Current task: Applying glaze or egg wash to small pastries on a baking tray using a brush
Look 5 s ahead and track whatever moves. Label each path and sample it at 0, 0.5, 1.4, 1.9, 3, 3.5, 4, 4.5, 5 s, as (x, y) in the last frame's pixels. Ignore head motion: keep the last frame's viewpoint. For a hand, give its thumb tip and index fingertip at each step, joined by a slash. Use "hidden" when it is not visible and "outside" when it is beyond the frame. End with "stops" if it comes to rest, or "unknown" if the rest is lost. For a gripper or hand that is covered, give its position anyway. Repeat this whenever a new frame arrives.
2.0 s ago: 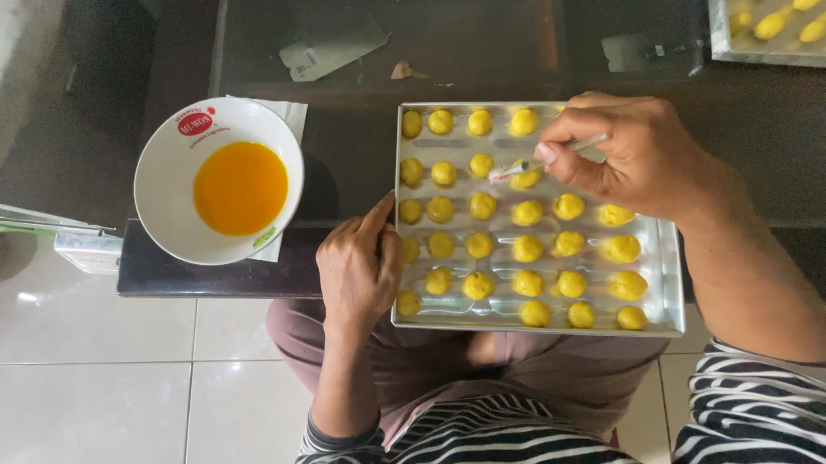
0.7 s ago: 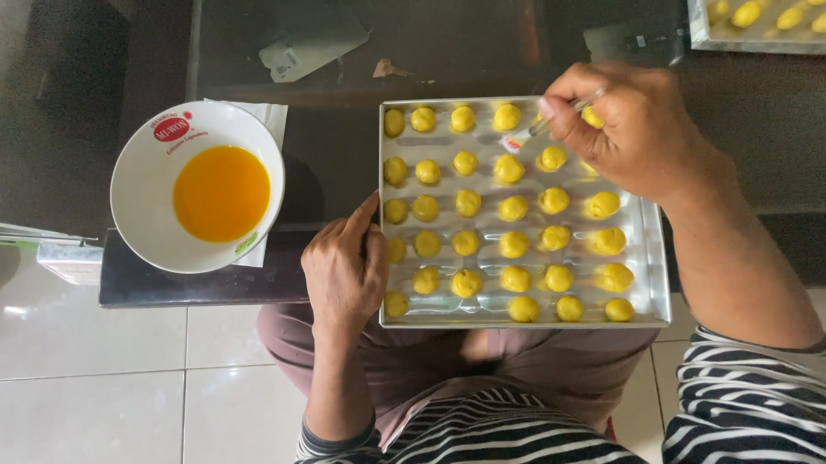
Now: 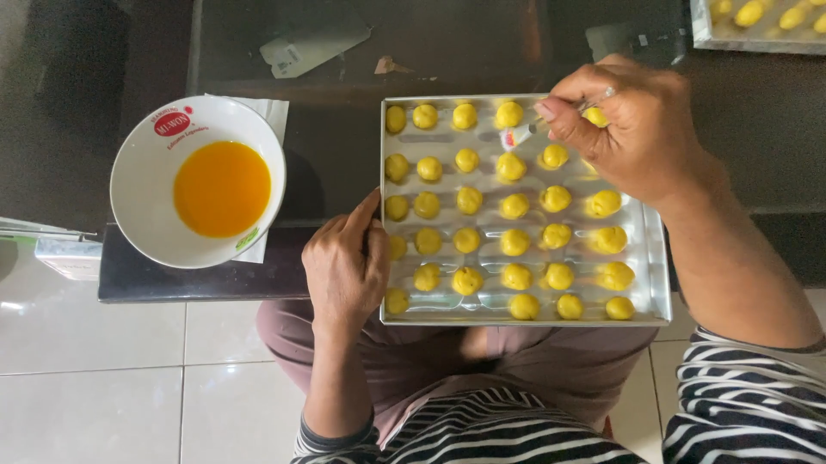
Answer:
small clear-handled pastry brush: (555, 117) (550, 164) (470, 198) (492, 174) (523, 171) (527, 176) (531, 180) (555, 172) (559, 169)
right hand: (543, 103)/(552, 107) (531, 150)/(543, 153) (465, 205)/(461, 203) (482, 176)/(484, 175) (507, 156)/(519, 173) (514, 168)/(521, 174) (512, 177)/(518, 175) (527, 166)/(536, 169) (528, 154)/(555, 164)

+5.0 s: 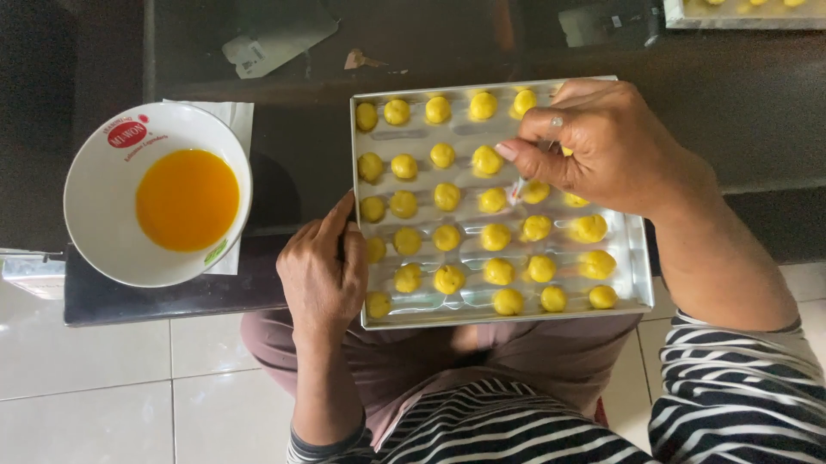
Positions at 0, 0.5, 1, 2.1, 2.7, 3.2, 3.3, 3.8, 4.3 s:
small clear-handled pastry brush: (534, 161) (574, 129) (559, 158) (620, 119) (615, 133) (616, 186) (615, 166) (615, 181) (570, 196)
right hand: (502, 148)/(530, 156) (552, 120)/(558, 115) (528, 168)/(529, 159) (589, 100)/(609, 115) (576, 129)/(590, 130) (589, 191)/(579, 180) (588, 167)/(581, 156) (585, 189)/(584, 173) (541, 210)/(544, 202)

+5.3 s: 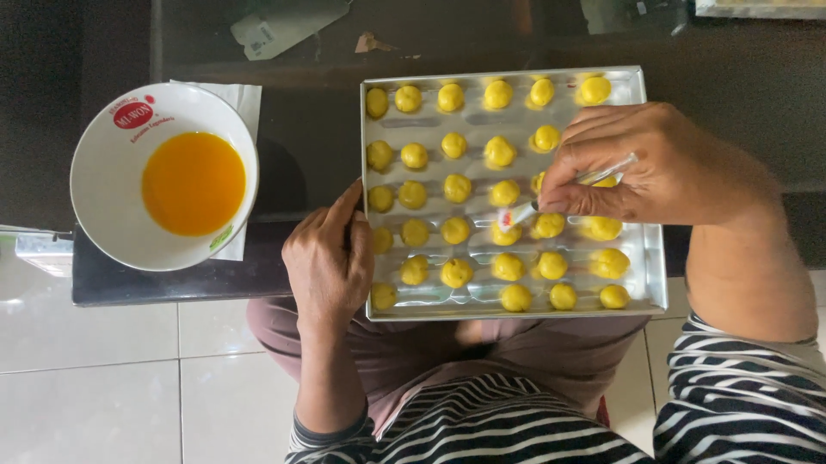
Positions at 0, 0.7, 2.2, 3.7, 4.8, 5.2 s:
small clear-handled pastry brush: (565, 192) (554, 214) (472, 208) (456, 221) (461, 245) (454, 282)
right hand: (545, 212)/(546, 201) (539, 239)/(529, 231) (469, 225)/(453, 210) (453, 239)/(432, 223) (468, 263)/(443, 250) (469, 301)/(433, 293)

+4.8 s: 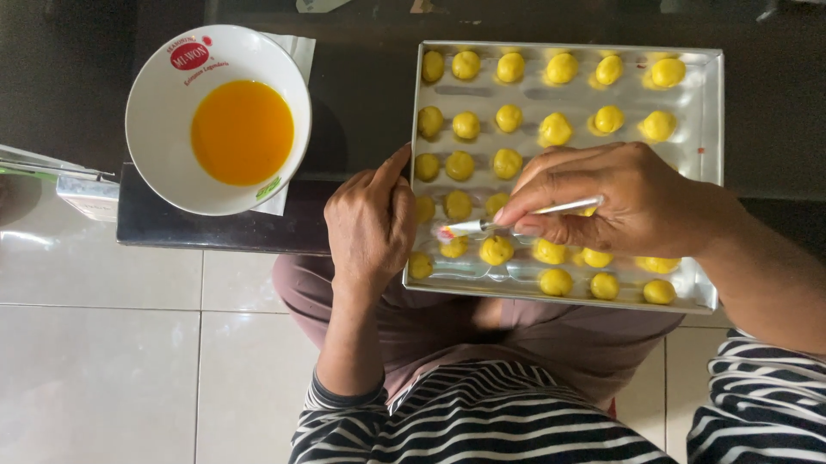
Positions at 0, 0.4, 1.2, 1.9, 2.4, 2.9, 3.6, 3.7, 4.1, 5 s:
small clear-handled pastry brush: (519, 217) (507, 254) (586, 194) (612, 218) (606, 221) (623, 245) (635, 247) (640, 247) (655, 252) (654, 188)
right hand: (525, 236)/(499, 220) (521, 275)/(483, 263) (579, 200)/(564, 203) (608, 228)/(586, 229) (604, 242)/(580, 233) (618, 266)/(598, 258) (629, 263)/(606, 258) (636, 265)/(619, 262) (644, 267)/(645, 271) (620, 197)/(628, 188)

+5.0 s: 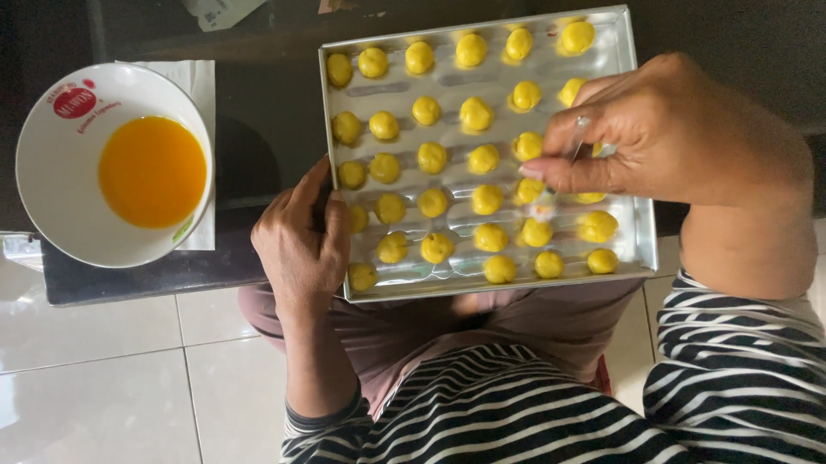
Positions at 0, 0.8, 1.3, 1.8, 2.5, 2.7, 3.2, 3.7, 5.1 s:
small clear-handled pastry brush: (563, 166) (594, 233) (609, 221) (594, 109) (405, 52) (388, 45) (416, 36) (445, 24) outside
right hand: (532, 180)/(540, 169) (573, 257)/(598, 254) (580, 240)/(625, 233) (580, 118)/(573, 114) (407, 49)/(396, 44) (394, 45)/(386, 41) (419, 27)/(409, 29) (450, 15)/(438, 19) outside

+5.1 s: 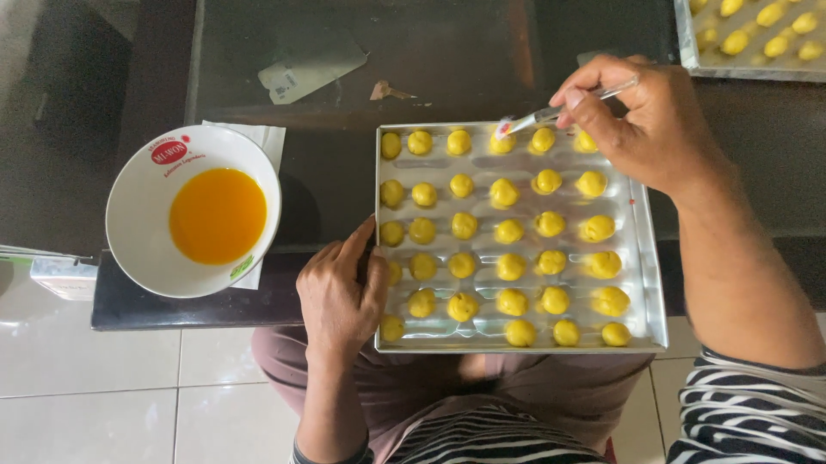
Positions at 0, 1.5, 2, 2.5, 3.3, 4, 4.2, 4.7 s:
small clear-handled pastry brush: (565, 107) (599, 107) (599, 97) (650, 75) (640, 87) (629, 121) (641, 132) (639, 128)
right hand: (566, 92)/(560, 106) (597, 82)/(596, 105) (594, 73)/(598, 85) (653, 40)/(648, 70) (641, 54)/(638, 81) (619, 99)/(623, 127) (630, 111)/(633, 125) (626, 105)/(628, 120)

